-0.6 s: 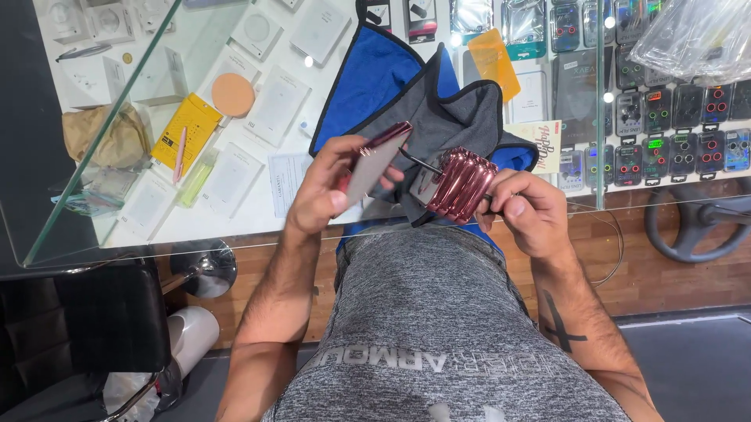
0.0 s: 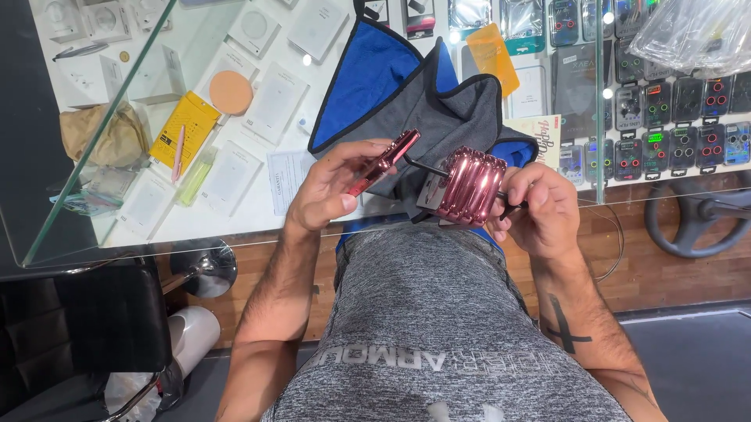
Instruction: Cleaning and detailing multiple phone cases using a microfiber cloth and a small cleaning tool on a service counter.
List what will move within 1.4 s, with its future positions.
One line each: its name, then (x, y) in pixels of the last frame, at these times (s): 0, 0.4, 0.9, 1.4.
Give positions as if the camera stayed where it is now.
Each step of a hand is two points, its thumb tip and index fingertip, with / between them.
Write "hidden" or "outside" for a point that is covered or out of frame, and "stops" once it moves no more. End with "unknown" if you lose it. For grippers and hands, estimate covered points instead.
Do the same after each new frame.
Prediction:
bunch of metallic pink phone cases on a black cord: (468, 186) (472, 191) (450, 195) (431, 212)
clear phone case with metallic pink rim: (383, 164) (379, 187) (397, 206) hidden
left hand: (353, 207)/(382, 149) (368, 219)/(396, 168) (401, 235)/(416, 189) (395, 215)/(403, 187)
right hand: (543, 188)/(513, 203) (542, 191)/(516, 205) (505, 203)/(489, 190) (473, 232)/(473, 210)

